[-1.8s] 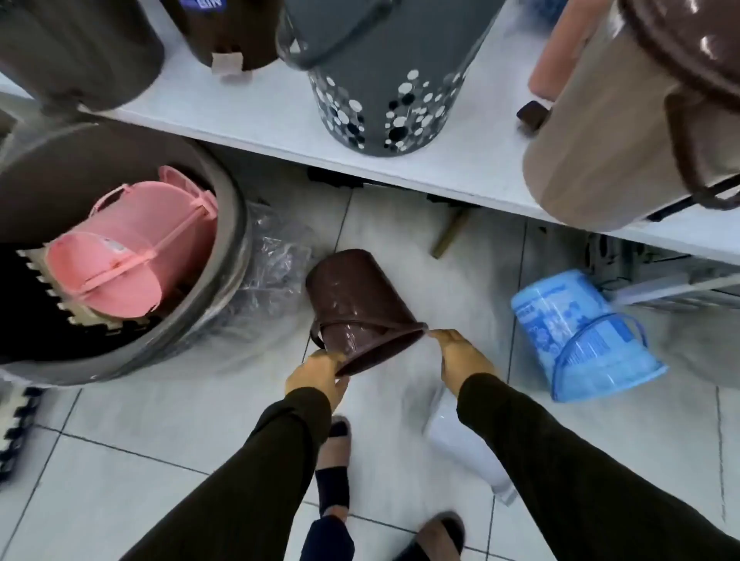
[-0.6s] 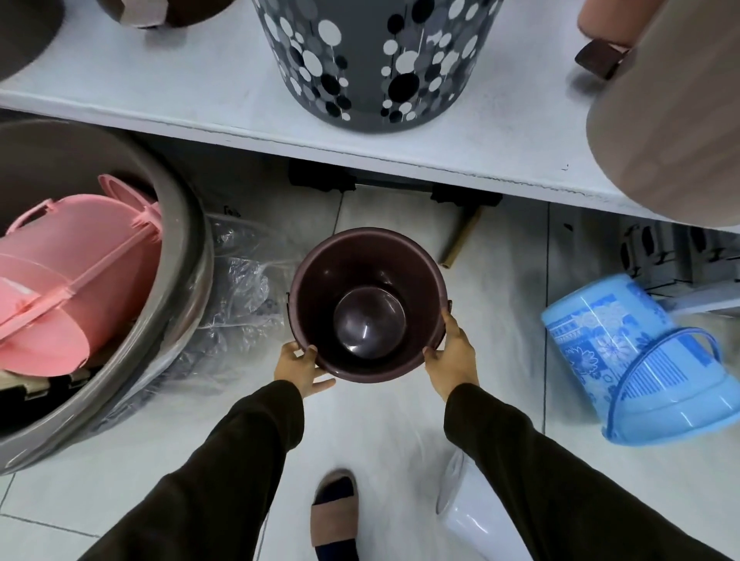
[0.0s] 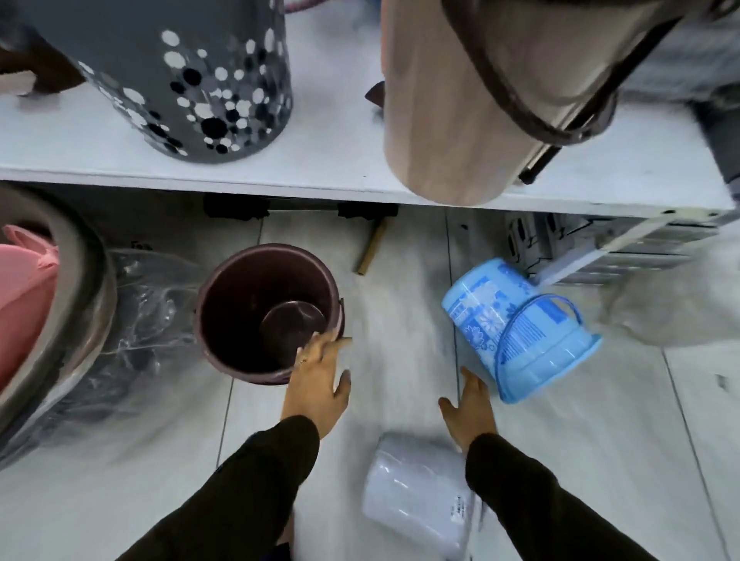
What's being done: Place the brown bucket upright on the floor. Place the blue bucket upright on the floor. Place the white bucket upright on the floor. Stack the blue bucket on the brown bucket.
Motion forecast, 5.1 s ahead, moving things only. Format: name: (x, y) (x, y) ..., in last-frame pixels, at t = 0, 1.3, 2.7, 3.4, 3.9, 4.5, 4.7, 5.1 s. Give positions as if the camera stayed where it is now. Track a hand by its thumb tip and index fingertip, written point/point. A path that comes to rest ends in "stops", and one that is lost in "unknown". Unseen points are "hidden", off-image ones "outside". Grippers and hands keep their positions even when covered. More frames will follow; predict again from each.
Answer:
blue plastic bucket: (519, 329) (518, 314) (518, 315) (518, 315) (521, 325) (443, 347) (340, 336) (223, 311)
white plastic bucket: (421, 494) (421, 494) (388, 479) (395, 518) stops
left hand: (346, 372)/(349, 339) (496, 344)/(476, 328) (332, 557)/(339, 554) (452, 430)/(447, 396) (484, 358)/(479, 342) (377, 437)/(357, 393) (261, 443)/(244, 404) (171, 393)/(172, 373)
right hand: (444, 402)/(465, 370) (577, 355)/(598, 335) outside (528, 428)/(544, 406) (531, 383)/(534, 392) (503, 440)/(518, 394) (407, 426)/(437, 372) (283, 372)/(330, 337)

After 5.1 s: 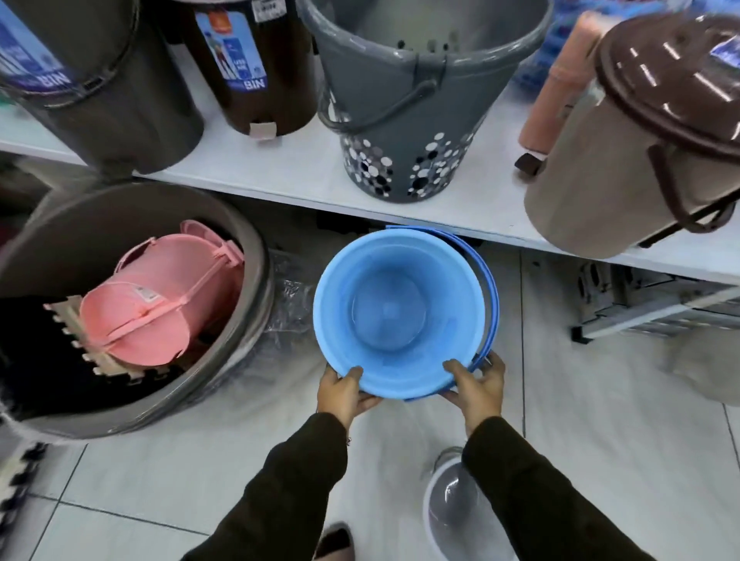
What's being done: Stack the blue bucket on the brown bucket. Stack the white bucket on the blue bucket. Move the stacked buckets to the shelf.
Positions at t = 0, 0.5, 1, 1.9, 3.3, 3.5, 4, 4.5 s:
brown plastic bucket: (364, 314) (364, 314) (364, 314) (364, 314) (381, 381) (377, 390) (406, 423) (501, 422)
blue plastic bucket: (399, 313) (381, 344) (390, 361) (390, 361) (380, 358) (376, 370) (414, 424) hidden
white plastic bucket: (465, 511) (465, 511) (465, 511) (523, 410) (381, 364) (375, 379) (403, 406) (526, 383)
left hand: (360, 369)/(353, 354) (354, 384)/(344, 376) (380, 446)/(372, 438) (486, 480)/(472, 451) (337, 379)/(319, 358) (334, 397)/(316, 373) (337, 467)/(312, 415) unknown
right hand: (445, 367)/(476, 346) (420, 387)/(449, 365) (496, 499)/(515, 479) (587, 482)/(602, 458) (409, 378)/(459, 368) (408, 399)/(461, 377) (466, 472)/(565, 440) unknown

